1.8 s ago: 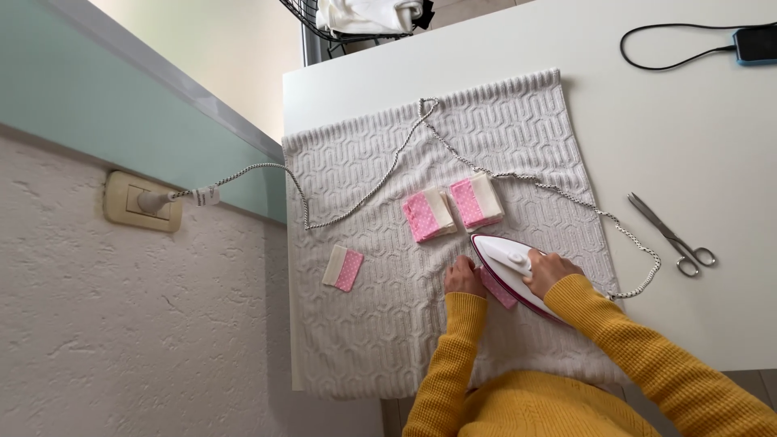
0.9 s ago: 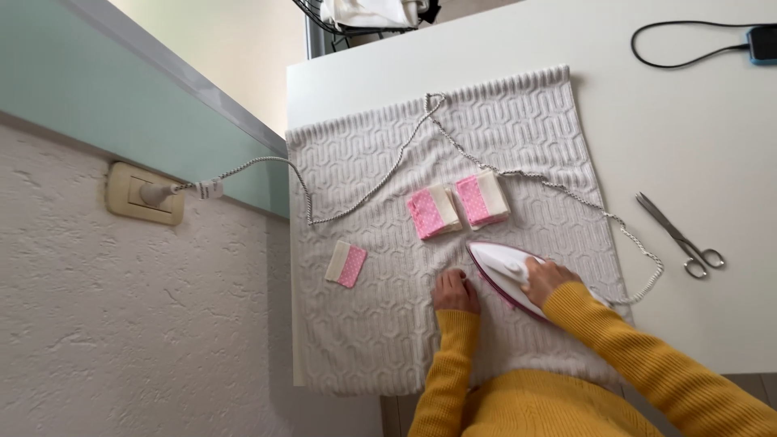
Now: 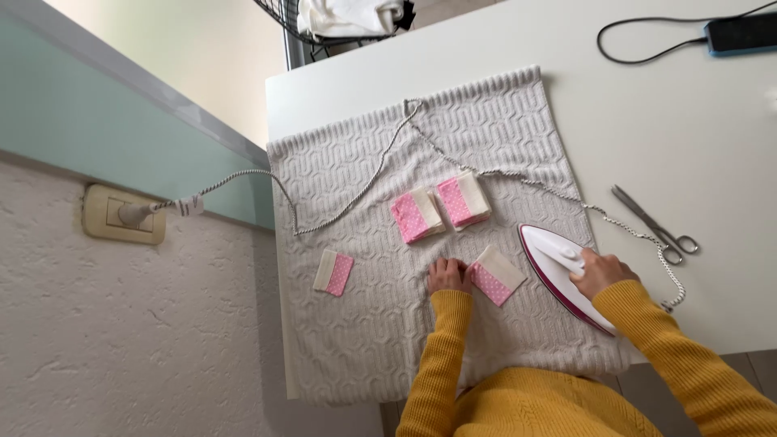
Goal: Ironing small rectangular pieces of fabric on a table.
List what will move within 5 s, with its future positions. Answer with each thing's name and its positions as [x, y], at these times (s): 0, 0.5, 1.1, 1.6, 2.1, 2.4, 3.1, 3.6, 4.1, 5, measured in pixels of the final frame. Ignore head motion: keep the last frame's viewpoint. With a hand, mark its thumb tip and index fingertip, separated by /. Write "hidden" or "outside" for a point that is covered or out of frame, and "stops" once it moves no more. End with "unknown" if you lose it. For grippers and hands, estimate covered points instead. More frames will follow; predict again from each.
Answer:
white and magenta iron: [573, 277] [569, 281] [572, 279] [576, 277] [530, 279] [520, 280] [504, 276] [508, 287] [549, 269] [564, 256]
pink and cream fabric piece: [495, 274] [491, 267] [487, 257] [484, 250] [483, 285] [483, 285] hidden hidden [491, 274] [434, 231]
left hand: [473, 267]/[462, 269] [476, 261]/[469, 263] [472, 250]/[459, 243] [487, 263]/[486, 259] [505, 331]/[507, 318] [493, 329]/[493, 319] [493, 324]/[488, 322] [482, 318]/[478, 323] [469, 273]/[457, 272] [415, 222]/[424, 225]
right hand: [573, 277]/[581, 260] [575, 282]/[585, 264] [578, 280]/[588, 264] [582, 276]/[593, 258] [530, 285]/[537, 269] [521, 283]/[525, 263] [506, 285]/[512, 272] [509, 294]/[515, 277] [549, 266]/[554, 253] [565, 255]/[576, 238]

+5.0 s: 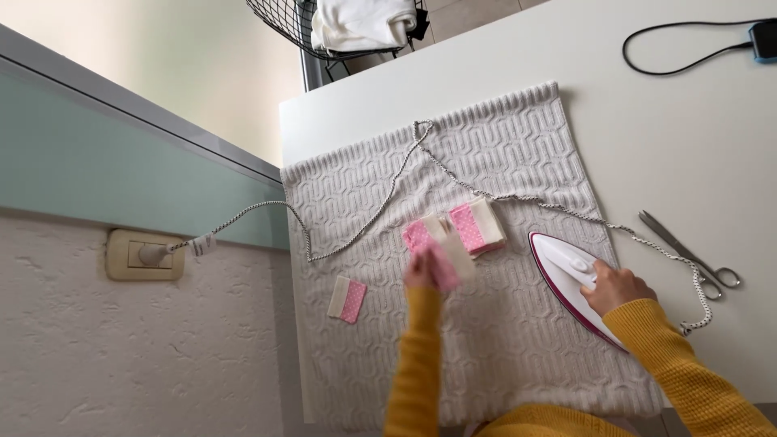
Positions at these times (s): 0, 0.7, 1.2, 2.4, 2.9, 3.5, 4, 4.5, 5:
pink and cream fabric piece: [447, 261] [431, 238] [425, 237] [415, 234] [445, 262] [462, 308] [474, 321] [476, 349] [465, 344]
left hand: [427, 251]/[436, 253] [408, 231]/[417, 227] [439, 285]/[439, 272] [401, 231]/[394, 220] [433, 267]/[438, 264] [451, 308]/[447, 301] [454, 327]/[454, 323] [461, 345]/[455, 340] [437, 332]/[458, 335]
right hand: [583, 289]/[596, 270] [571, 288]/[597, 268] [473, 249]/[473, 233] [468, 236]/[470, 228] [468, 276]/[469, 265] [485, 306]/[486, 295] [486, 301]/[486, 289] [478, 305]/[481, 290] [474, 337]/[474, 323]

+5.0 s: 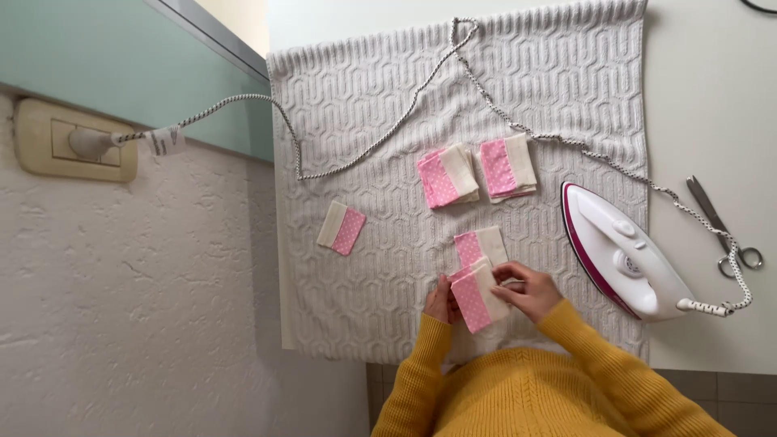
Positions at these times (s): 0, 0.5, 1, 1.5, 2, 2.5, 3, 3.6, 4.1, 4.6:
pink and cream fabric piece: [480, 245] [480, 245] [480, 245] [480, 245] [480, 245] [480, 245] [480, 245] [485, 249] [467, 239] [455, 256]
small stack of pink and cream fabric pieces: [507, 166] [507, 166] [507, 166] [507, 166] [507, 166] [507, 166] [507, 166] [499, 163] [518, 167] [524, 268]
left hand: [443, 277]/[464, 281] [455, 284]/[460, 276] [465, 288]/[460, 283] [465, 286]/[454, 281] [459, 278]/[453, 267] [458, 278]/[459, 269] [458, 279]/[458, 269] [467, 241]/[460, 234] [456, 228]/[456, 217] [459, 253]/[473, 246]
right hand: [494, 290]/[492, 275] [492, 287]/[494, 272] [494, 287]/[497, 264] [491, 284]/[494, 271] [493, 284]/[499, 272] [495, 283]/[501, 270] [496, 278]/[501, 265] [503, 173]/[531, 144] [522, 177]/[533, 160] [527, 271]/[529, 250]

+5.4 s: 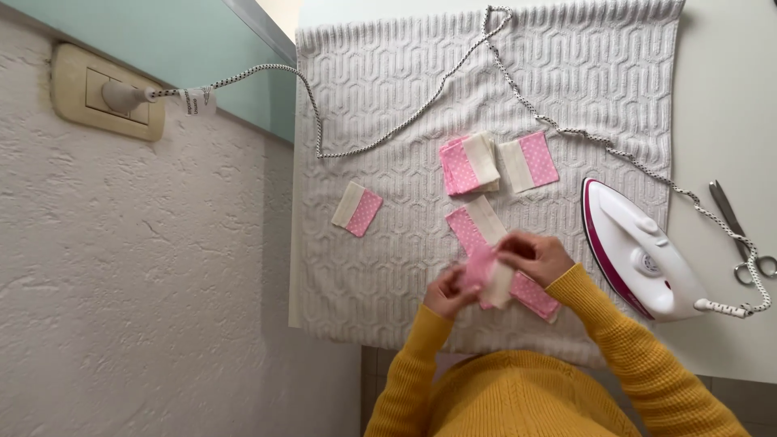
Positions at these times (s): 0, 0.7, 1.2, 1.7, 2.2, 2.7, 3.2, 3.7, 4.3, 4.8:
small stack of pink and cream fabric pieces: [534, 295] [543, 291] [543, 293] [539, 297] [539, 297] [540, 286] [548, 283] [488, 274] [482, 286] [483, 286]
left hand: [470, 283]/[466, 263] [480, 284]/[478, 269] [476, 292]/[466, 274] [469, 241]/[464, 237] [461, 232]/[449, 224] [475, 248]/[462, 234] [534, 279]/[534, 262] [471, 266]/[466, 256] [455, 274]/[461, 268] [473, 280]/[477, 276]
right hand: [501, 263]/[498, 255] [550, 290]/[563, 275] [561, 288]/[571, 280] [498, 230]/[505, 224] [486, 224]/[495, 211] [546, 275]/[556, 250] [561, 279]/[563, 265] [506, 277]/[505, 262] [500, 283]/[494, 280] [505, 284]/[500, 280]

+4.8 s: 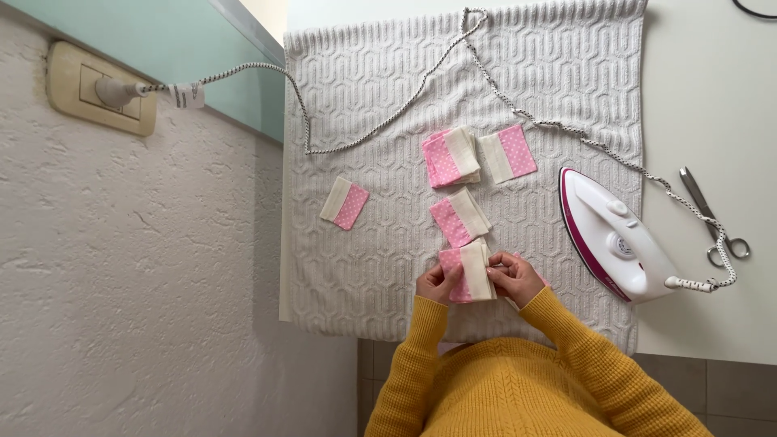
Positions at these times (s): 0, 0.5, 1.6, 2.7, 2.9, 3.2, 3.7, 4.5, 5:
small stack of pink and cream fabric pieces: [467, 273] [475, 289] [470, 272] [477, 271] stops
pink and cream fabric piece: [515, 286] [515, 286] hidden [530, 278] [498, 241] [466, 212] [447, 184] [446, 180] [470, 157]
left hand: [457, 267]/[462, 264] [466, 287]/[460, 277] [454, 266]/[441, 256] [507, 296]/[479, 251] [483, 263]/[470, 243] [444, 214]/[445, 206] [448, 205]/[436, 191] [431, 210]/[430, 196] [440, 211]/[423, 197]
right hand: [488, 271]/[484, 268] [488, 286]/[493, 273] [481, 268]/[489, 250] [530, 271]/[534, 263] [510, 244]/[514, 230] [479, 228]/[488, 209] [471, 224]/[481, 203] [471, 210]/[480, 201] [501, 194]/[505, 184]

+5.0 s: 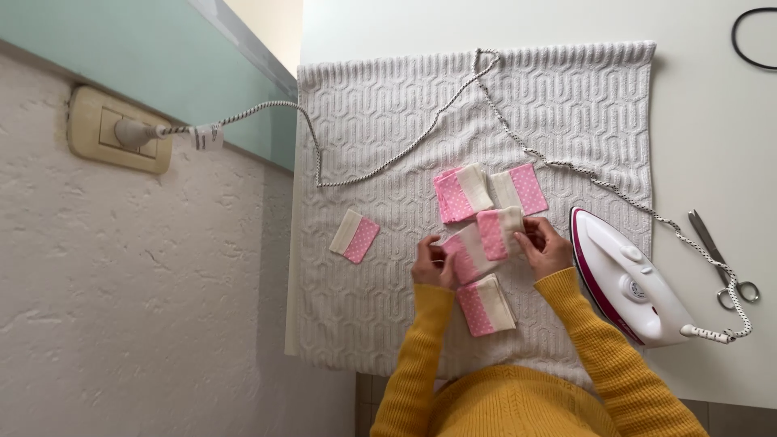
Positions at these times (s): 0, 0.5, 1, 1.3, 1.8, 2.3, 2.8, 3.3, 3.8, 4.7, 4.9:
pink and cream fabric piece: [499, 232] [477, 255] [457, 268] [454, 262] [458, 258] [461, 259] [493, 251] [501, 252] [457, 267] [455, 257] [455, 257]
pink and cream fabric piece: [466, 254] [431, 260] hidden hidden hidden hidden [462, 256] [458, 260] hidden hidden hidden
left hand: [454, 253]/[436, 239] [413, 260]/[416, 256] [432, 255]/[427, 246] [442, 258]/[436, 250] [441, 254]/[428, 241] [447, 256]/[434, 243] [445, 257]/[440, 259] [440, 261]/[430, 266] [434, 258]/[437, 256] [467, 260]/[447, 228] [456, 257]/[436, 227]
right hand: [515, 238]/[519, 228] [497, 253]/[497, 241] [475, 261]/[473, 247] [480, 251]/[474, 244] [489, 264]/[481, 244] [481, 267]/[481, 236] [510, 259]/[512, 231] [509, 256]/[526, 232] [471, 266]/[475, 254] [507, 184]/[501, 158] [509, 189]/[508, 172]

